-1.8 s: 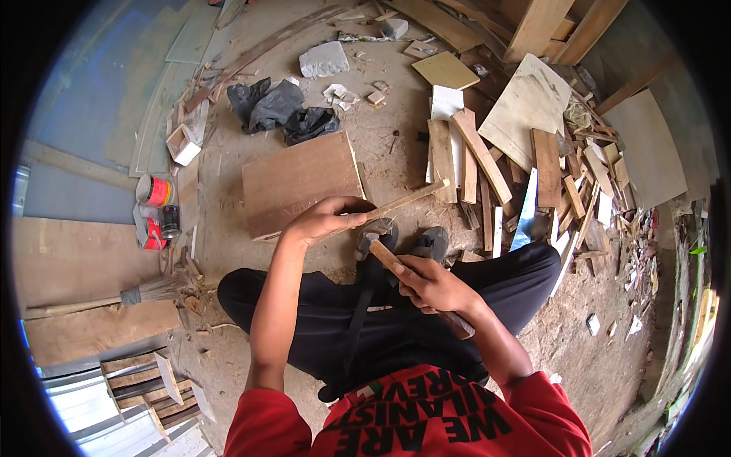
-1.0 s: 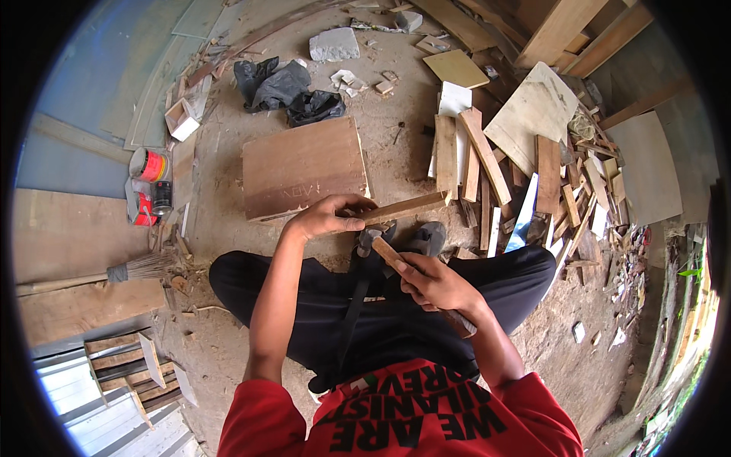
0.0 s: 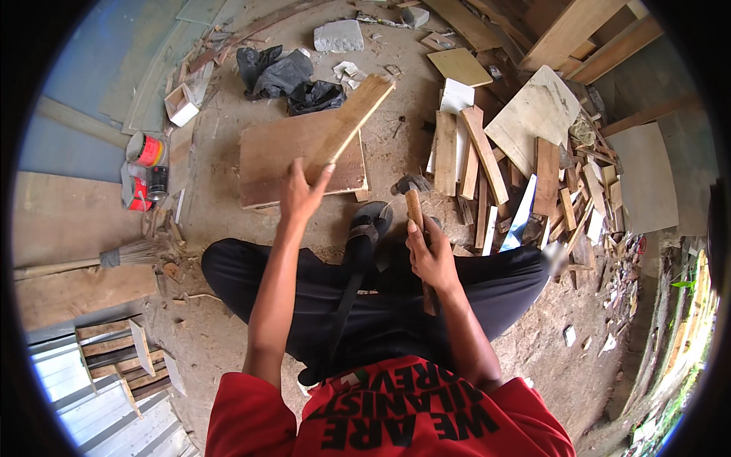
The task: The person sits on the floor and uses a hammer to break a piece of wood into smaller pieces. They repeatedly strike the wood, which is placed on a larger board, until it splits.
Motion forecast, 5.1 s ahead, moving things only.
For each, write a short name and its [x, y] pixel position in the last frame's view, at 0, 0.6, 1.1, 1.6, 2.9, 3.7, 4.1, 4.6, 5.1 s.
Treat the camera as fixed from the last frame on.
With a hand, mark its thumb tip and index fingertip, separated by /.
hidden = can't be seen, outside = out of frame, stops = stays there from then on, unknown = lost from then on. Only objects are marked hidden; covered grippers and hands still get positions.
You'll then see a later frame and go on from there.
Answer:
claw hammer with wooden handle: [418, 228] [404, 214] [401, 214] [407, 215] [405, 182] [402, 186] [403, 207] [388, 264] [396, 263]
light brown wooden plank: [346, 128] [313, 151] [313, 151] [313, 151] [323, 173] [321, 173] [320, 171] [353, 209] [357, 208]
left hand: [328, 169]/[302, 163] [383, 185]/[381, 179] [383, 199]/[380, 194] [307, 82]/[297, 92] [366, 167]/[349, 144] [366, 167]/[348, 145] [363, 167]/[354, 146] [360, 214]/[372, 206] [364, 212]/[377, 202]
right hand: [410, 224]/[406, 219] [402, 225]/[411, 207] [399, 226]/[408, 209] [405, 221]/[413, 208] [399, 188]/[405, 179] [395, 191]/[401, 193] [401, 202]/[398, 214] [386, 258]/[372, 266] [395, 259]/[382, 265]

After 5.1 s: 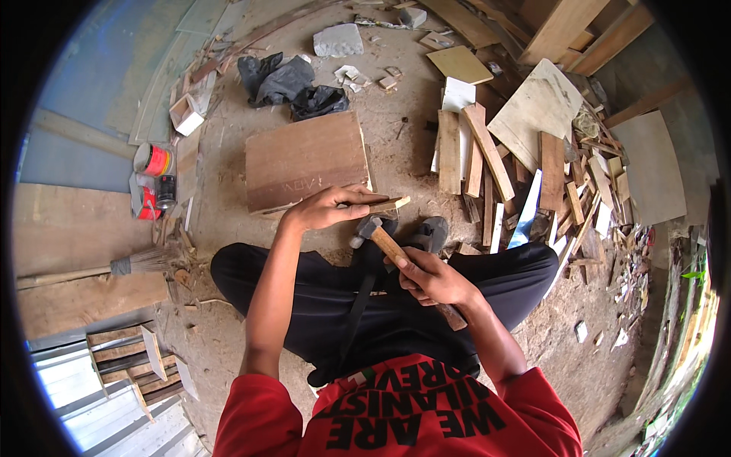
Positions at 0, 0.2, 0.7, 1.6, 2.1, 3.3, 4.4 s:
claw hammer with wooden handle: [402, 263] [404, 262] [424, 246] [435, 213] [443, 187] [471, 200] [471, 200]
light brown wooden plank: [360, 209] [360, 210] [368, 202] [323, 142] [324, 153] stops
left hand: [368, 213]/[382, 203] [367, 213]/[381, 202] [350, 219]/[350, 210] [328, 162]/[298, 147] [356, 180]/[343, 159] [350, 180]/[338, 163] [330, 166]/[314, 151]
right hand: [400, 258]/[388, 265] [400, 260]/[391, 265] [423, 243]/[408, 249] [429, 216]/[433, 213] [442, 199]/[448, 188] [416, 220]/[418, 218] [355, 86]/[359, 82]

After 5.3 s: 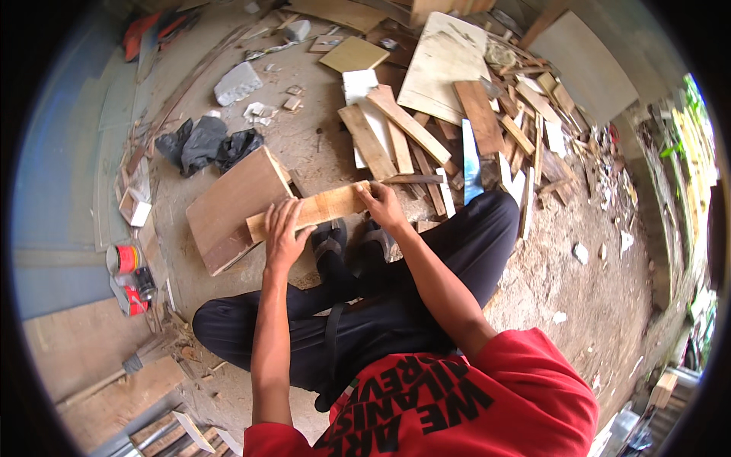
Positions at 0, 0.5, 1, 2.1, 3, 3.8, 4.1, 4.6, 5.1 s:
claw hammer with wooden handle: [409, 179] [409, 179] [409, 179] [409, 179] [409, 179] [409, 179] [411, 180] [407, 164] [402, 141]
light brown wooden plank: [311, 210] [393, 117] [394, 124] stops
narrow white-faced wood strip: [528, 203] [528, 203] [528, 203] [520, 199] [498, 103] [248, 220] [248, 216] [251, 214] [258, 211]
left hand: [310, 226]/[296, 198] [295, 187]/[284, 159] [373, 163]/[378, 134] [387, 180]/[389, 157] [343, 121]/[345, 109] [247, 208]/[255, 210] [255, 205]/[245, 203] [268, 202]/[254, 194] [277, 204]/[261, 197]
right hand: [356, 186]/[356, 190] [410, 162]/[420, 169] [526, 182]/[531, 183] [507, 226]/[514, 232] [484, 152]/[482, 153] [363, 192]/[368, 175] [406, 192]/[405, 173] [419, 192]/[416, 178] [419, 144]/[428, 138]

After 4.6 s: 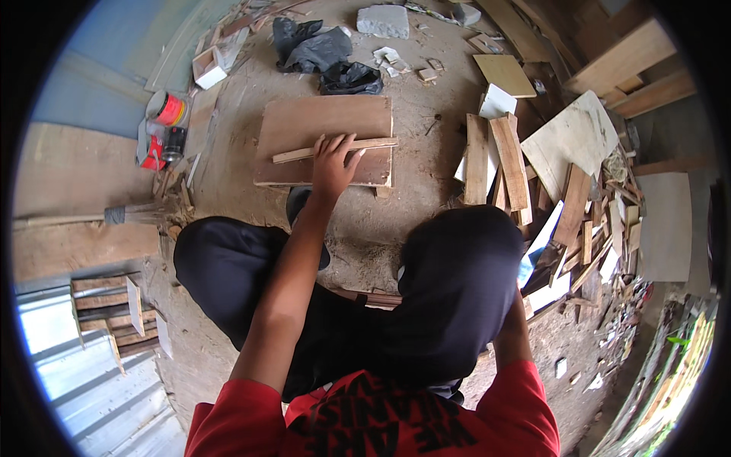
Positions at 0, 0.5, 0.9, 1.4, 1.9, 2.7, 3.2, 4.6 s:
claw hammer with wooden handle: [503, 206] [520, 189] [462, 164] [432, 195] [432, 191] [418, 190] [442, 188] [415, 204]
narrow white-faced wood strip: [335, 149] [341, 152] [348, 159] [352, 162] [340, 163] [340, 166] stops
left hand: [363, 151]/[353, 134] [371, 159]/[360, 142] [382, 166]/[374, 148] [387, 169]/[378, 151] [376, 168]/[367, 152] [383, 170]/[382, 155] stops
right hand: [487, 231]/[491, 218] [531, 203]/[539, 202] [466, 200]/[455, 213] [436, 220]/[434, 238] [432, 222]/[425, 238] [424, 222]/[420, 239] [432, 225]/[426, 238] [416, 229]/[419, 246]

